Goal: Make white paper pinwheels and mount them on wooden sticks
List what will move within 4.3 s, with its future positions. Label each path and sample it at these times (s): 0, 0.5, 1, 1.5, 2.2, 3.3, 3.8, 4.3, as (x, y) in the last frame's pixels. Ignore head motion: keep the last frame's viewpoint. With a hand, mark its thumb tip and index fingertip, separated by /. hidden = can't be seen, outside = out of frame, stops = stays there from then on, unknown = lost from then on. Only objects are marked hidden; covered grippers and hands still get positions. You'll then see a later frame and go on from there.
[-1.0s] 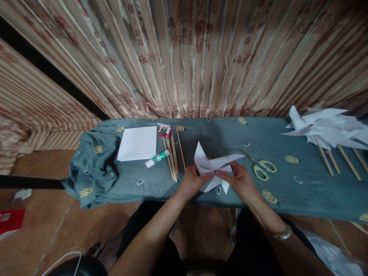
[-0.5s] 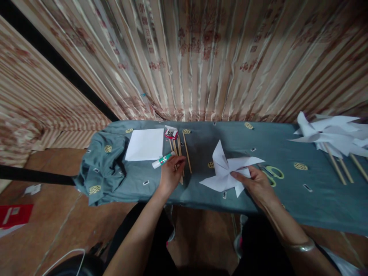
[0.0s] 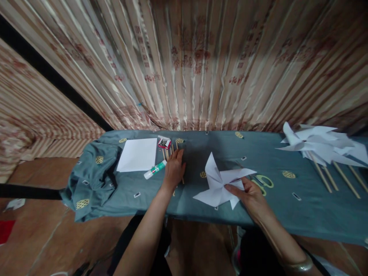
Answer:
white paper pinwheel: (223, 185) (231, 199) (246, 218) (241, 234) (249, 234) hidden (259, 240) (245, 238)
wooden stick: (180, 161) (205, 162) (224, 191) (216, 192) (239, 207) (243, 212) (240, 212) (225, 213)
left hand: (181, 163)/(183, 150) (204, 164)/(205, 160) (226, 193)/(223, 189) (224, 193)/(220, 186) (242, 211)/(238, 207) (241, 217)/(239, 214) (239, 215)/(235, 210) (233, 202)/(234, 197)
right hand: (226, 186)/(225, 178) (239, 199)/(235, 184) (262, 219)/(255, 201) (256, 235)/(245, 219) (263, 232)/(259, 212) unknown

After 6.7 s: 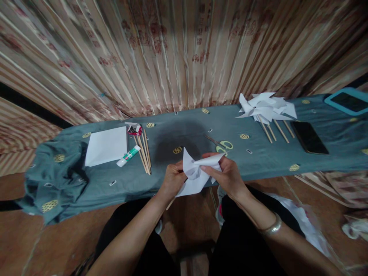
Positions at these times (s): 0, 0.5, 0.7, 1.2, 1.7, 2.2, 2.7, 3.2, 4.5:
white paper pinwheel: (198, 169) (194, 170) (193, 167) (191, 167) (190, 168) (188, 169) (187, 169) (187, 170) (189, 167)
left hand: (200, 170)/(198, 173) (195, 171)/(194, 174) (194, 168)/(193, 171) (191, 169)/(192, 169) (188, 169)/(191, 170) (187, 171)/(189, 171) (186, 171)/(188, 170) (188, 170)/(188, 171) (184, 179)/(189, 184)
right hand: (201, 166)/(202, 158) (196, 169)/(192, 162) (195, 166)/(191, 161) (191, 165)/(190, 163) (189, 166)/(189, 165) (187, 168)/(187, 165) (186, 167)/(186, 166) (186, 167)/(186, 165) (190, 167)/(188, 165)

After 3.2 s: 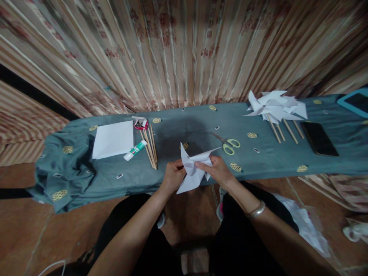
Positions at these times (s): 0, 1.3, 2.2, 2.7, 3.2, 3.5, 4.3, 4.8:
white paper pinwheel: (194, 166) (196, 163) (193, 158) (194, 159) (194, 157) (196, 158) (204, 147) (202, 149)
left hand: (196, 166)/(195, 167) (192, 175)/(195, 180) (183, 182)/(192, 179) (185, 180)/(193, 176) (183, 179)/(193, 173) (183, 179)/(194, 172) (191, 165)/(190, 177) (190, 168)/(187, 178)
right hand: (194, 163)/(193, 161) (198, 163)/(195, 161) (194, 157)/(191, 158) (194, 156)/(191, 158) (195, 154)/(192, 156) (195, 154)/(193, 157) (205, 146)/(203, 146) (203, 147)/(200, 149)

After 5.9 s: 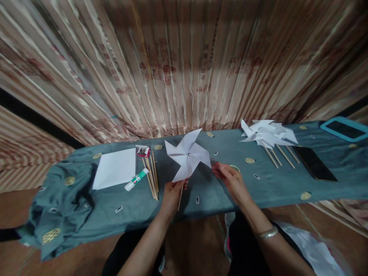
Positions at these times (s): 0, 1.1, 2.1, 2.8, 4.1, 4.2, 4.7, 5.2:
white paper pinwheel: (189, 154) (198, 148) (207, 159) (206, 155) (204, 158) (206, 159) (211, 163) (208, 161)
wooden stick: (182, 189) (195, 181) (195, 192) (195, 189) (197, 192) (197, 194) (199, 197) (199, 189)
left hand: (188, 178)/(188, 179) (193, 186)/(194, 183) (197, 190)/(197, 189) (195, 188)/(196, 186) (198, 190)/(199, 189) (198, 191)/(199, 192) (200, 193)/(201, 195) (198, 191)/(199, 190)
right hand: (220, 166)/(215, 165) (192, 193)/(192, 198) (221, 163)/(221, 158) (205, 189)/(203, 191) (220, 185)/(217, 189) (229, 173)/(226, 174) (221, 170)/(220, 161) (219, 176)/(216, 173)

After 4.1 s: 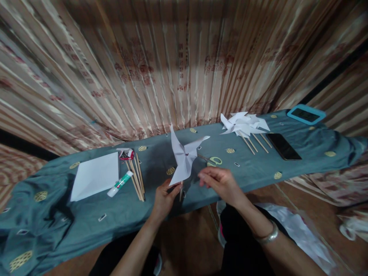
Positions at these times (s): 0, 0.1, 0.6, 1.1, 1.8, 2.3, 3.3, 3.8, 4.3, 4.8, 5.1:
white paper pinwheel: (186, 154) (188, 155) (192, 157) (189, 156) (186, 153) (185, 151) (189, 150) (190, 152) (193, 152) (189, 151) (178, 147)
wooden stick: (182, 188) (182, 189) (183, 192) (182, 184) (182, 190) (183, 178) (186, 177) (186, 179) (188, 178) (186, 177) (182, 176)
right hand: (199, 176)/(198, 181) (207, 165)/(206, 166) (201, 163)/(201, 155) (197, 169)/(197, 166) (190, 173)/(191, 173) (205, 168)/(204, 171) (195, 171)/(199, 169) (215, 160)/(215, 159) (204, 167)/(204, 162) (183, 203)/(184, 206) (187, 191)/(188, 188)

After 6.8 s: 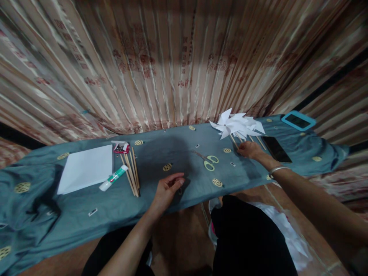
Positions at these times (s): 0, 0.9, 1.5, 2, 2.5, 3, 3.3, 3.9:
wooden stick: (233, 140) (229, 147) stops
left hand: (186, 180)/(184, 175) (154, 182)/(157, 177) (122, 183)/(126, 175) (126, 182)/(130, 174) (128, 181)/(132, 173) (127, 182)/(132, 174) stops
right hand: (238, 151)/(239, 153) (155, 180)/(148, 182) (108, 174)/(109, 173) (111, 180)/(106, 171) (117, 179)/(106, 173) (119, 174)/(107, 174) (113, 173)/(111, 174) (106, 174)/(114, 175)

